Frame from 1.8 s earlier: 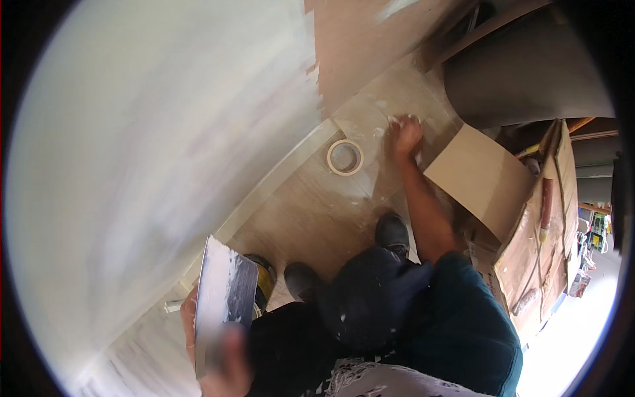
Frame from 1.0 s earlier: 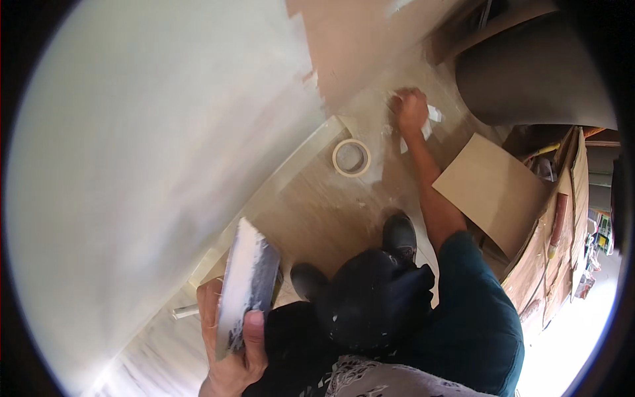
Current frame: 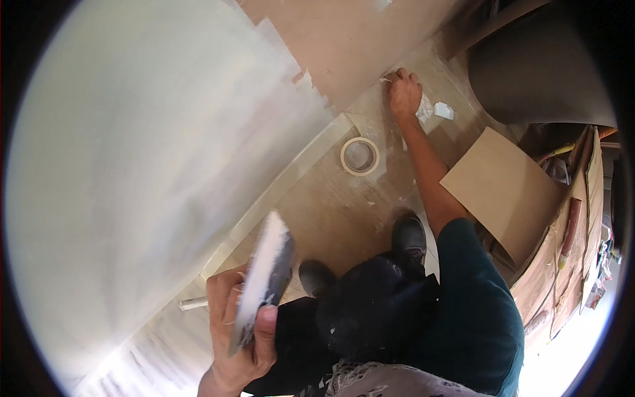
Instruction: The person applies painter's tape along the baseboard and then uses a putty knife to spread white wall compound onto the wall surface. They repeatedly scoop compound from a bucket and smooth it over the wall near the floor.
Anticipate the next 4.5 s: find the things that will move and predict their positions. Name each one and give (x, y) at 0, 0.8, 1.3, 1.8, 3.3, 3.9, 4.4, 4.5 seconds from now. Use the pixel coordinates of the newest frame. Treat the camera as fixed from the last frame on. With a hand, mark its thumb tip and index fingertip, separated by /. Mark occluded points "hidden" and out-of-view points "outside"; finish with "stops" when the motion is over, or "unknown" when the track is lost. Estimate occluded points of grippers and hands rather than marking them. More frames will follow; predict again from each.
wide metal putty scraper: (263, 279) (251, 276) (280, 290) (286, 238) (412, 132) (415, 129) (393, 152) (405, 142)
crumpled white rag: (419, 105) (431, 129) (420, 138) (371, 231) (379, 232) stops
left hand: (272, 304)/(261, 285) (259, 302)/(249, 283) (284, 318)/(276, 282) (295, 265)/(294, 232) (378, 252)/(361, 227) (371, 247)/(359, 234) (378, 249)/(366, 253) (381, 254)/(371, 247)
right hand: (390, 87)/(390, 81) (401, 110)/(399, 104) (390, 126)/(389, 120) (354, 244)/(349, 224) (407, 126)/(412, 112) (406, 121)/(411, 107) (389, 144)/(394, 128) (392, 140)/(398, 125)

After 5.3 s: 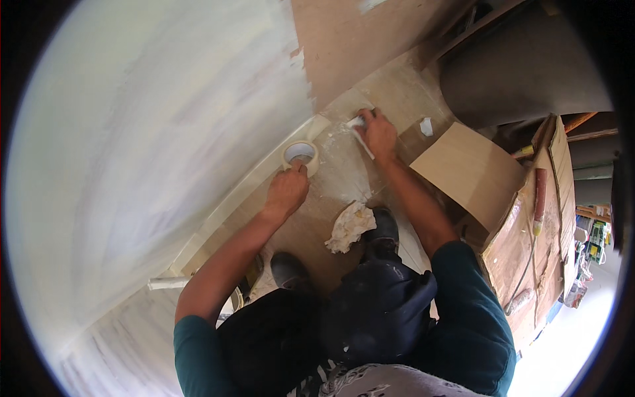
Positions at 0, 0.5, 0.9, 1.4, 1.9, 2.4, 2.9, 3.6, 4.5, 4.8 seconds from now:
roll of masking tape: (301, 157) (290, 155) (291, 154) (287, 151) (289, 152) stops
wide metal putty scraper: (363, 135) (345, 139) (347, 139) (347, 136) (349, 138) (346, 148) (331, 169) (333, 152) (368, 135) (368, 104)
left hand: (306, 185)/(299, 173) (303, 176)/(294, 164) (301, 175)/(292, 161) (287, 164)/(279, 157) (291, 166)/(283, 158) (292, 166)/(285, 157) (293, 168)/(286, 158) (293, 170)/(284, 158) (292, 171)/(285, 161) (291, 174)/(285, 164)
right hand: (358, 126)/(363, 113) (340, 133)/(342, 120) (341, 135)/(342, 120) (338, 134)/(341, 119) (341, 135)/(343, 120) (340, 145)/(342, 128) (328, 166)/(326, 149) (326, 149)/(328, 134) (365, 129)/(371, 113) (373, 107)/(374, 94)

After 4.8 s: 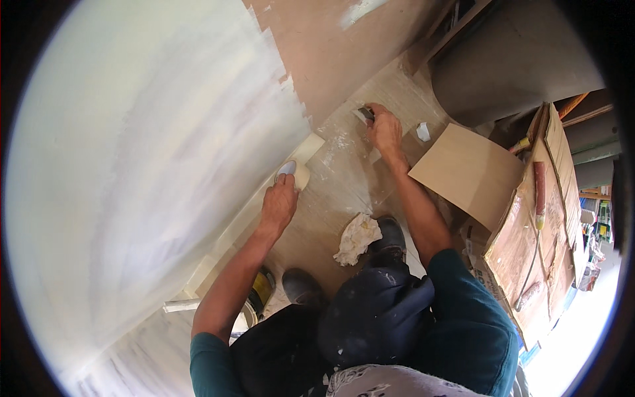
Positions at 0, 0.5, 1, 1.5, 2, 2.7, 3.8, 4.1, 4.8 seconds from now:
roll of masking tape: (294, 175) (297, 181) (301, 180) (305, 184) stops
wide metal putty scraper: (367, 117) (344, 124) (341, 108) (358, 115) (360, 110) (355, 109) (385, 79) (395, 71) (407, 72)
left hand: (298, 192)/(291, 183) (312, 205)/(307, 196) (316, 203)/(315, 194) (317, 209)/(318, 202) (323, 221)/(317, 202) stops
right hand: (371, 119)/(371, 106) (349, 127)/(343, 122) (355, 108)/(353, 105) (368, 119)/(362, 119) (373, 110)/(363, 106) (367, 107)/(353, 106) (402, 79)/(392, 75) (408, 70)/(398, 67) (418, 75)/(409, 70)

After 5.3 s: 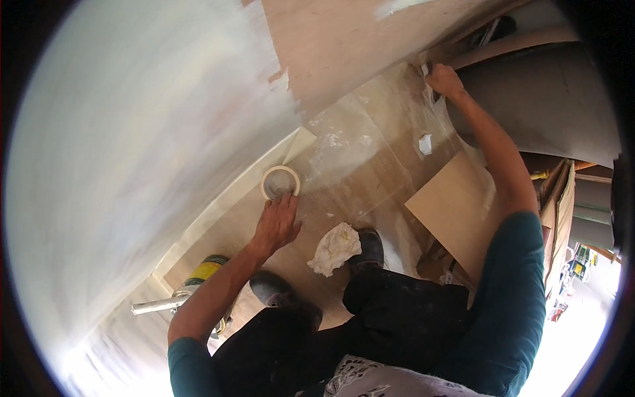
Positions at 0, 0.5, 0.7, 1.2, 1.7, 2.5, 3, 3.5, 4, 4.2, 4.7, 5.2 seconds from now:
roll of masking tape: (281, 184) (281, 183) (281, 182) (283, 181) (288, 179) (278, 187) (269, 199) (269, 199) (272, 194) (294, 178) (320, 172) (350, 119)
wide metal putty scraper: (431, 79) (415, 90) (393, 74) (371, 106) (331, 115) (352, 163) (338, 191) (342, 225) (330, 281) stops
left hand: (298, 224)/(294, 201) (299, 222)/(295, 202) (299, 222)/(295, 199) (298, 222)/(295, 199) (304, 220)/(300, 197) (284, 200)/(276, 186) (300, 180)/(307, 180) (270, 189)/(263, 191) (277, 182)/(272, 187) (287, 169)/(284, 177) (293, 166)/(296, 169) (348, 155)/(335, 131)
right hand: (426, 76)/(432, 74) (426, 98)/(409, 91) (418, 80)/(398, 72) (391, 104)/(378, 101) (349, 115)/(334, 115) (353, 151)/(344, 145) (338, 175)/(328, 164) (336, 218)/(320, 202) (311, 206)/(293, 197) (328, 195)/(305, 181) (350, 169)/(335, 162) (361, 127)/(368, 110)

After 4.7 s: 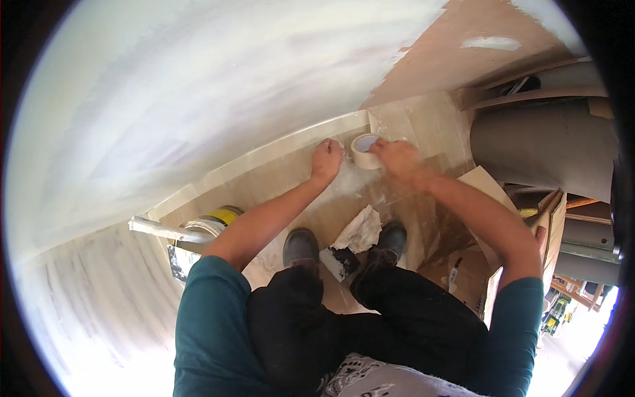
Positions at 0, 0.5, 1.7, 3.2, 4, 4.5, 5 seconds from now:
roll of masking tape: (368, 151) (407, 115) (407, 111) (408, 111) (410, 109) (479, 107) (467, 80)
left hand: (339, 144)/(338, 149) (385, 152)/(380, 128) (399, 148)/(385, 119) (403, 147)/(388, 117) (407, 146)/(391, 112) (405, 147)/(391, 109) (409, 149)/(401, 116)
right hand: (389, 160)/(377, 151) (409, 127)/(417, 116) (406, 118)/(414, 108) (409, 115)/(415, 108) (413, 112)/(416, 106) (470, 112)/(478, 101) (459, 87)/(468, 77)

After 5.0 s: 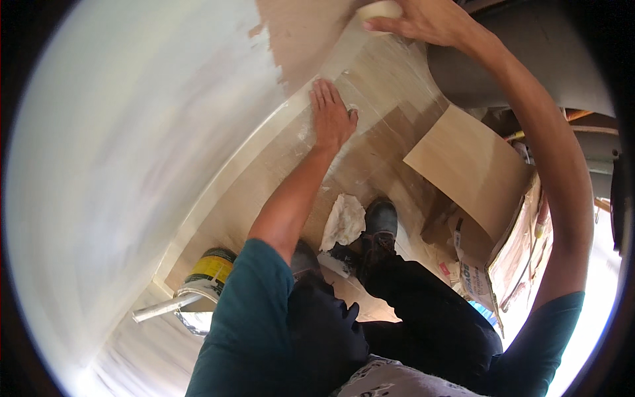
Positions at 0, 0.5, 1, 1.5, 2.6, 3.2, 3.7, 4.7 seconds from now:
roll of masking tape: (381, 15) (382, 23) (401, 36) (391, 36) (376, 42) (385, 44) (397, 32) (387, 36)
left hand: (361, 112)/(337, 82) (410, 135)/(405, 119) (388, 84)/(357, 53) (392, 80)/(361, 52) (334, 121)/(303, 97) (383, 87)/(357, 57) (394, 82)/(362, 51) (398, 81)/(368, 50)
right hand: (377, 26)/(386, 9) (377, 29)/(384, 15) (390, 43)/(394, 26) (388, 43)/(390, 27) (372, 47)/(375, 33) (382, 50)/(386, 34) (393, 41)/(399, 25) (383, 45)/(384, 28)

